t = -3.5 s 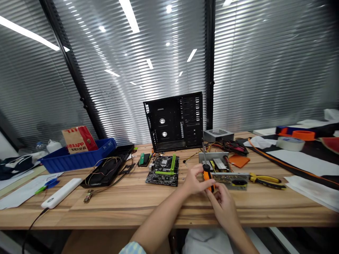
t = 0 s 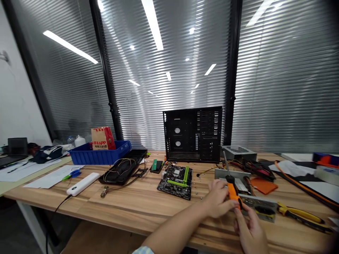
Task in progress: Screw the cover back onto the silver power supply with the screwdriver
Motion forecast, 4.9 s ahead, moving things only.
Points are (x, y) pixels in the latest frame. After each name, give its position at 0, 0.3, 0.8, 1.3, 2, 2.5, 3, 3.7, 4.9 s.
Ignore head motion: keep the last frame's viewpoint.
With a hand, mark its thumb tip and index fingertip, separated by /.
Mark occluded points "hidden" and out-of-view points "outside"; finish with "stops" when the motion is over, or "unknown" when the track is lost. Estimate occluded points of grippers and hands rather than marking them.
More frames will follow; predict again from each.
orange and black screwdriver: (231, 185) (227, 187) (206, 172) (206, 183) (209, 193) stops
silver vented power supply cover: (239, 153) (239, 153) (239, 153) (239, 153) (235, 148) (234, 150) (234, 149) (250, 140) (258, 166)
left hand: (241, 204)/(236, 198) (233, 193)/(235, 191) (211, 173)/(210, 177) (210, 183)/(203, 182) (211, 186)/(206, 190) unknown
right hand: (235, 208)/(235, 204) (233, 209)/(232, 205) (233, 208)/(231, 204) (290, 199)/(287, 196) (233, 145)/(244, 145) (226, 148)/(242, 144) (227, 148)/(242, 143) (245, 141)/(260, 132) (248, 155)/(254, 162)

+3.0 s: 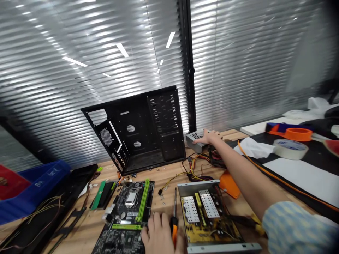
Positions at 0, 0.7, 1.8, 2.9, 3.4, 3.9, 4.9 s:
silver vented power supply cover: (199, 140) (214, 130) (232, 201) (213, 203) (210, 200) stops
left hand: (174, 232)/(169, 220) (170, 231)/(174, 216) outside/(176, 181) (207, 253)/(176, 175) (200, 232)/(172, 166) (196, 237)/(171, 168) (194, 247)/(172, 173)
right hand: (192, 142)/(206, 130) (209, 134)/(223, 117) (217, 193)/(225, 188) unknown

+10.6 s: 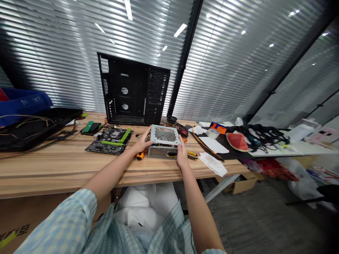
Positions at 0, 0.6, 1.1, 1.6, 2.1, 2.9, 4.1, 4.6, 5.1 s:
left hand: (152, 142)/(152, 126) (151, 141)/(152, 126) (150, 139)/(152, 126) (146, 138)/(151, 124) (146, 138)/(150, 124) (147, 137)/(151, 124) (146, 129)/(153, 126) stops
right hand: (179, 143)/(179, 135) (178, 144)/(179, 135) (177, 145)/(178, 135) (177, 146)/(175, 136) (175, 147)/(175, 136) (177, 145)/(174, 137) (176, 132)/(172, 126) unknown

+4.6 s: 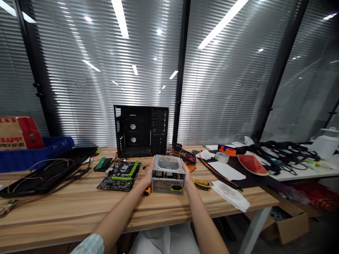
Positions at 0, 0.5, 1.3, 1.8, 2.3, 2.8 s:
left hand: (154, 159)/(161, 156) (155, 160)/(161, 155) (156, 161)/(159, 155) (156, 162)/(160, 157) (158, 166)/(160, 158) (157, 166)/(159, 158)

